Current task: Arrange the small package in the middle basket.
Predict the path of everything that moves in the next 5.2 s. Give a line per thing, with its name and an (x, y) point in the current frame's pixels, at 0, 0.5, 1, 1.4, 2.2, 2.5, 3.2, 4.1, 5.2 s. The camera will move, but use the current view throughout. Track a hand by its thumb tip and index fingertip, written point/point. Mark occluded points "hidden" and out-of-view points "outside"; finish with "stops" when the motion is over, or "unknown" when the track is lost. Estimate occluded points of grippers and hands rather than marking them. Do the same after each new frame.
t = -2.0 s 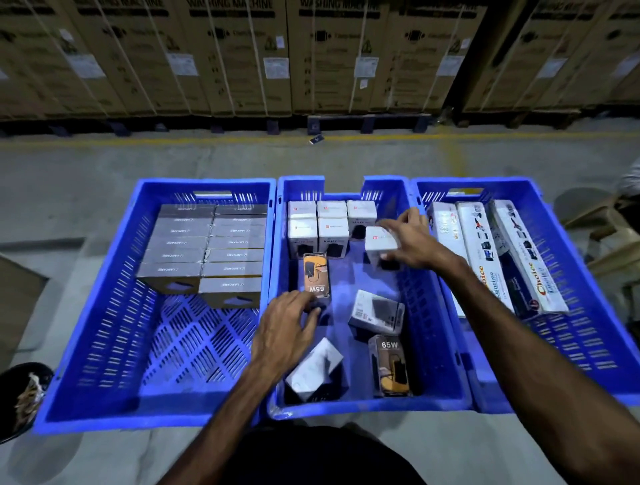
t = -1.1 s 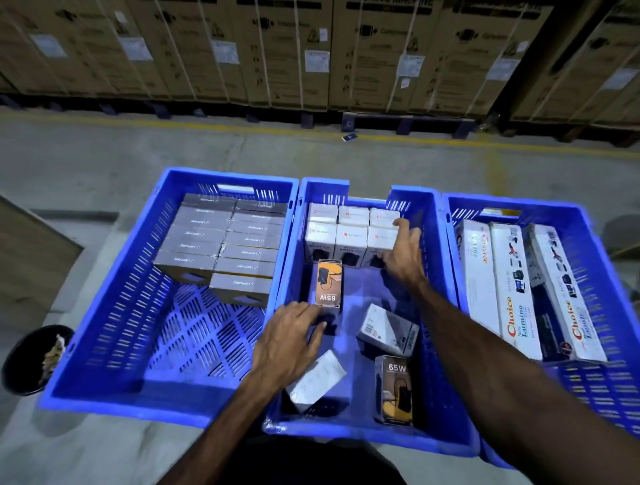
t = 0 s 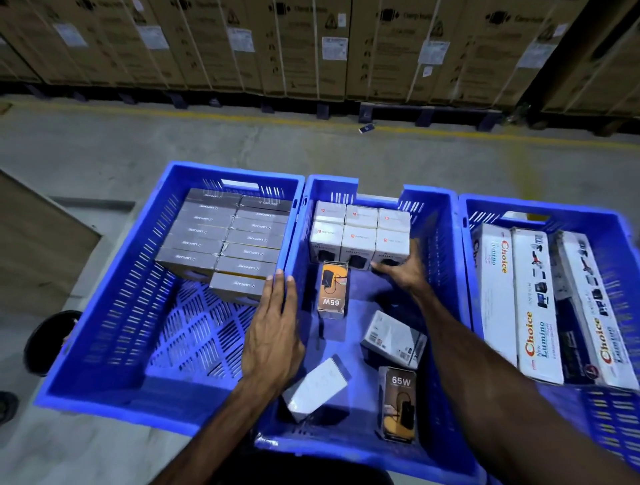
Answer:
small white power bank box: (332, 289) (332, 289) (332, 289) (330, 289) (343, 311) (341, 308) (336, 291) (313, 265) (316, 271)
left hand: (290, 338)/(285, 279) (288, 340)/(286, 278) (289, 336)/(288, 277) (284, 324)/(288, 279) (314, 318)/(303, 269) (330, 335)/(331, 288) (324, 302)/(335, 278) (299, 301)/(308, 297) (310, 314)/(314, 312)
right hand: (372, 266)/(402, 240) (369, 263)/(401, 244) (381, 275)/(399, 260) (311, 309)/(349, 294) (376, 288)/(384, 311) (372, 276)/(377, 308) (357, 277)/(359, 263) (326, 263)/(345, 268) (377, 335)/(376, 306)

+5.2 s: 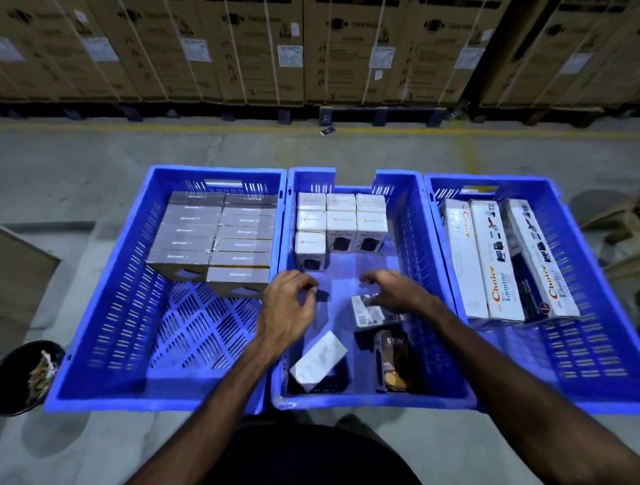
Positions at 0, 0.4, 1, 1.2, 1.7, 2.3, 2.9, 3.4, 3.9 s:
small white power bank box: (373, 311) (377, 314) (376, 289) (372, 296) (352, 265) (354, 256) (342, 247) stops
left hand: (311, 289)/(314, 287) (326, 308)/(331, 302) (339, 287)/(324, 247) (334, 282)/(337, 262) (337, 294)/(326, 276) (319, 286)/(320, 267) (314, 288)/(319, 279) (319, 296)/(324, 293) (365, 350)/(367, 318)
right hand: (369, 305)/(365, 281) (372, 323)/(369, 291) (375, 262)/(359, 294) (372, 261)/(353, 295) (379, 245)/(368, 244) (371, 263)/(369, 240) (342, 253)/(358, 244) (353, 250)/(366, 249) (402, 281)/(401, 276)

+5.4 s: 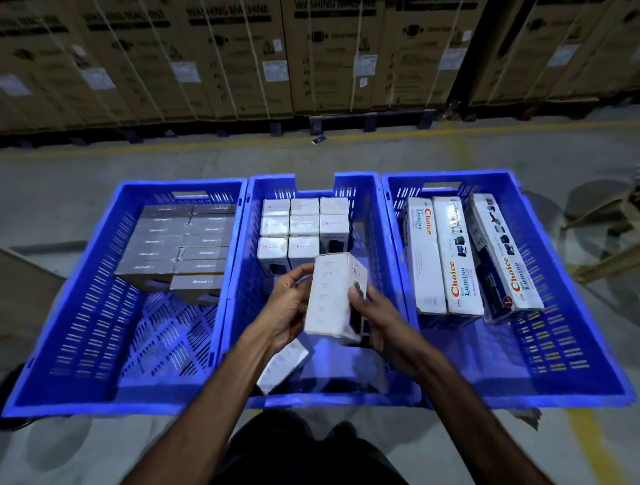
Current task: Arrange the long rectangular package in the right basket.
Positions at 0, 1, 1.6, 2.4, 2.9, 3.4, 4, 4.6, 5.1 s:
small white power bank box: (337, 297) (336, 254) stops
small white power bank box: (283, 365) (283, 365) (283, 365) (283, 365) (288, 329) (293, 279) (289, 279) (278, 279) (273, 274)
left hand: (332, 286)/(329, 271) (273, 296)/(284, 290) (268, 295)/(272, 290) (264, 293)/(269, 287) (260, 288)/(266, 285) (251, 277)/(256, 268) (284, 321)/(273, 291) (252, 308)/(243, 278) (248, 308)/(249, 290)
right hand: (345, 291)/(336, 287) (344, 270)/(355, 247) (331, 269)/(349, 264) (318, 338)/(303, 306) (309, 326)/(317, 323) (321, 279)/(314, 287) (308, 268)/(304, 250) (287, 293)/(281, 266) (285, 287)/(283, 268)

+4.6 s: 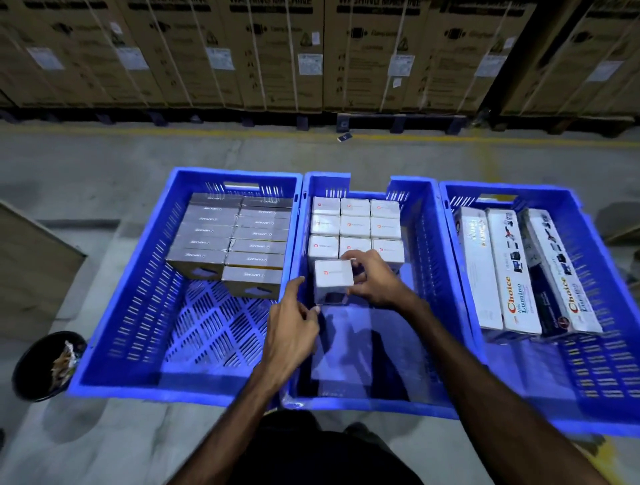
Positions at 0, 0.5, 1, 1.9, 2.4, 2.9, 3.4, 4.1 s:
long white Choice Lumino box: (513, 270) (513, 270) (513, 270) (513, 270) (513, 270) (517, 268) (523, 269) (545, 266)
left hand: (314, 307)/(306, 276) (311, 308)/(314, 290) (314, 310)/(320, 304) (411, 311)/(414, 307) (512, 312)/(511, 307) (518, 274)/(519, 266) (502, 280)/(502, 268) (524, 315)/(512, 295)
right hand: (343, 294)/(338, 266) (336, 287)/(336, 268) (326, 307)/(321, 310) (492, 343)/(482, 335) (564, 309)/(556, 307) (515, 282)/(531, 266) (509, 278)/(532, 264) (526, 278)/(545, 257)

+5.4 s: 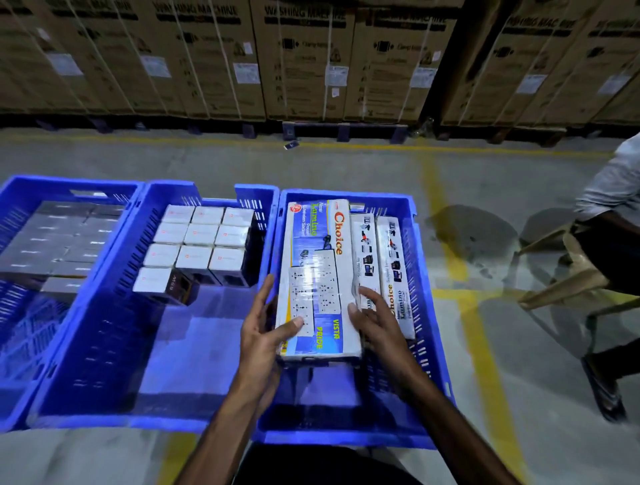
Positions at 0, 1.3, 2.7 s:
long white Choice Lumino box: (319, 280) (307, 248) (336, 272)
left hand: (304, 325)/(279, 277) (249, 259)/(202, 208) (356, 336)/(328, 318)
right hand: (348, 307)/(353, 289) (386, 275)/(370, 225) (415, 282)/(422, 251)

